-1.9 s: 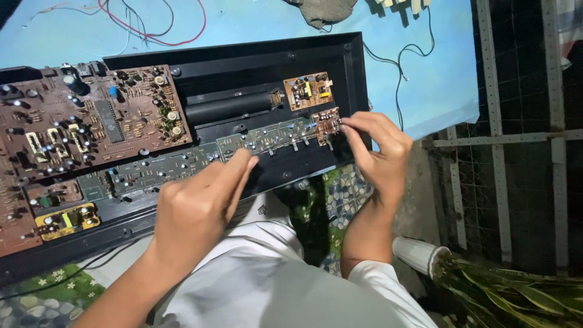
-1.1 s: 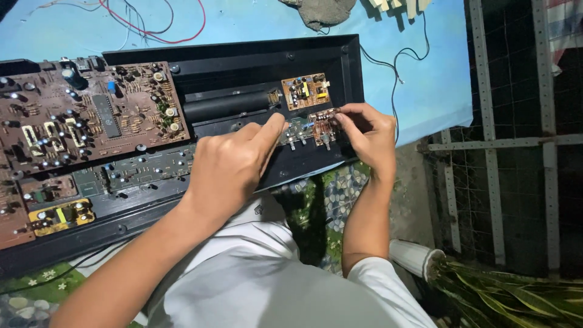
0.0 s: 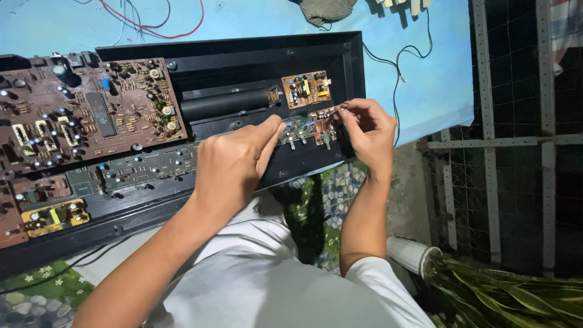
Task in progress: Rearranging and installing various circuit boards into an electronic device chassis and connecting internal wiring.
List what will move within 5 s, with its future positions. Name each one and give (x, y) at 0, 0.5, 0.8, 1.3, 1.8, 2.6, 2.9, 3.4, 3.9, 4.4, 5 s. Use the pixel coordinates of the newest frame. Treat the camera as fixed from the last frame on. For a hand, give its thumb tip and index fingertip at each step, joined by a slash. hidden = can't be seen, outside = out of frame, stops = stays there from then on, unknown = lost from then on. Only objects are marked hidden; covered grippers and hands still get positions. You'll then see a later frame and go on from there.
thin black wire: (308, 116) (303, 115) (301, 116) (301, 116) (300, 117) (295, 116) (292, 118) (286, 115) (254, 115) (226, 126) (216, 129)
left hand: (279, 129)/(284, 124) (270, 123)/(275, 123) (266, 121)/(272, 122) (266, 123)/(271, 126) (266, 124)/(267, 130) (261, 123)/(266, 130) (257, 126)/(263, 129) (251, 129)/(255, 128) (230, 134)/(243, 121) (207, 143)/(216, 127) (189, 149)/(192, 144)
right hand: (344, 109)/(346, 105) (331, 120)/(330, 117) (334, 117)/(333, 114) (335, 119)/(333, 116) (337, 118)/(333, 114) (334, 118)/(329, 114) (333, 122)/(330, 118) (327, 119)/(324, 114) (269, 132)/(266, 119) (235, 121)/(231, 120) (238, 118)/(233, 119)

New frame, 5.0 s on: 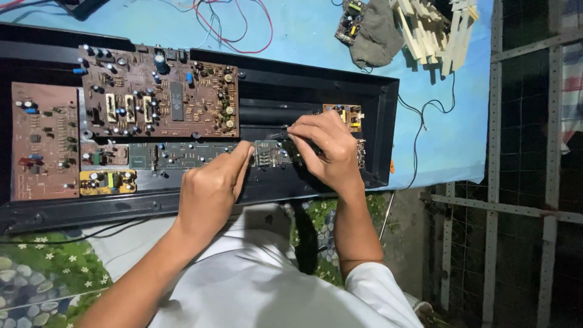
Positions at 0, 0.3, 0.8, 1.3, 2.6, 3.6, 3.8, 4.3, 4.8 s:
thin black wire: (273, 136) (269, 132) (259, 132) (247, 129) (245, 128) hidden hidden hidden hidden
left hand: (248, 149)/(251, 145) (231, 150)/(236, 148) (240, 153)/(245, 146) (232, 153)/(238, 145) (220, 142)/(214, 128) (226, 142)/(227, 127) (219, 144)/(226, 128) (211, 141)/(220, 120) (209, 138)/(220, 122)
right hand: (292, 131)/(289, 130) (299, 126)/(296, 125) (268, 138)/(267, 119) (248, 139)/(245, 131) (253, 127)/(251, 124) (244, 133)/(244, 132) (243, 132)/(241, 130) (244, 132)/(236, 123) (247, 130)/(244, 126)

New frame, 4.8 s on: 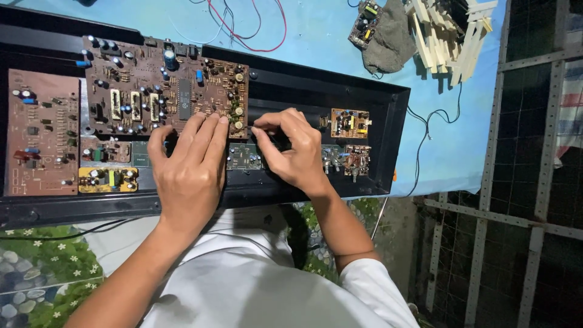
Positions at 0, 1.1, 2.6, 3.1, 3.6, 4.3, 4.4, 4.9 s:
left hand: (217, 133)/(230, 117) (218, 135)/(231, 120) (212, 191)/(220, 182) (205, 193)/(210, 186) (195, 196)/(201, 190) (198, 199)/(204, 193) (199, 201)/(206, 196) (189, 202)/(195, 197)
right hand: (257, 127)/(255, 122) (254, 130)/(257, 125) (374, 156)/(380, 151) (373, 158)/(377, 153) (376, 162)/(379, 155) (385, 148)/(383, 138) (382, 140)/(380, 129) (367, 136)/(371, 122)

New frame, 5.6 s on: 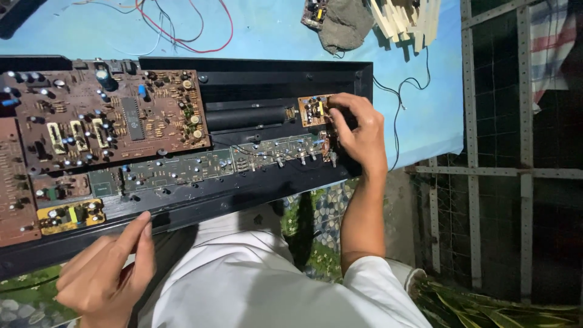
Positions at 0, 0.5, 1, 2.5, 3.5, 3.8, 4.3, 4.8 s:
red wire with dark strand: (205, 52) (205, 52) (205, 52) (205, 52) outside outside outside (89, 73)
left hand: (139, 221)/(142, 215) (136, 220)/(138, 215) (131, 222)/(132, 215) (62, 248)/(56, 239) (61, 248)/(53, 237) (58, 250)/(50, 239) (56, 253)/(47, 243) (129, 229)/(51, 209)
right hand: (334, 113)/(334, 100) (339, 117)/(339, 102) (333, 118)/(335, 105) outside outside outside outside (114, 34)/(72, 15)

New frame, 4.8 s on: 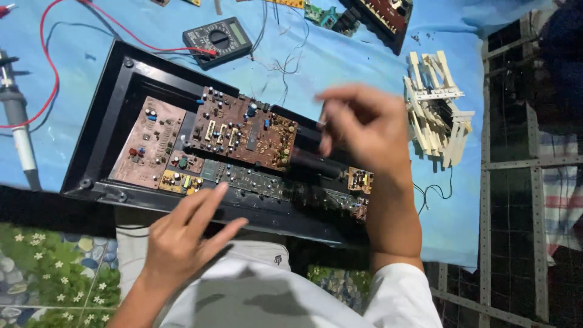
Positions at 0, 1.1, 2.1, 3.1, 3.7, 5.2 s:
red wire with dark strand: (321, 123) (322, 248) (352, 277) (323, 230) outside (360, 169)
left hand: (240, 220)/(222, 186) (268, 260)/(251, 264) (300, 309)/(281, 310) (317, 308)/(304, 307) (292, 268)/(282, 254) (349, 161)/(313, 169)
right hand: (328, 110)/(318, 99) (362, 241)/(371, 225) (414, 231)/(419, 224) (341, 281)/(342, 265) (339, 292)/(346, 286) (402, 177)/(403, 171)

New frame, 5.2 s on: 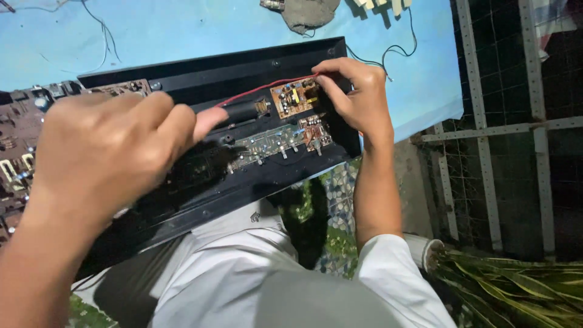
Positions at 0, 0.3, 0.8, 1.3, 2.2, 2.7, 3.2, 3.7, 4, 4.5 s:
red wire with dark strand: (264, 87) (269, 71) (268, 60) (268, 67) (264, 68) (261, 69) (256, 79) (254, 84) (252, 79) (257, 81)
left hand: (212, 101)/(148, 148) (232, 80)/(179, 111) (227, 74)/(176, 107) (219, 81)/(172, 117) (218, 85)/(172, 122) (211, 84)/(164, 125) (210, 86)/(162, 127) (215, 87)/(166, 128) (211, 86)/(165, 128) (219, 87)/(171, 122)
right hand: (320, 76)/(317, 68) (319, 78)/(317, 68) (311, 82)/(311, 73) (304, 89)/(306, 82) (302, 91)/(304, 86) (303, 89)/(304, 82) (297, 92)/(301, 82) (295, 93)/(290, 84) (293, 88)/(293, 83) (293, 89)/(301, 82)

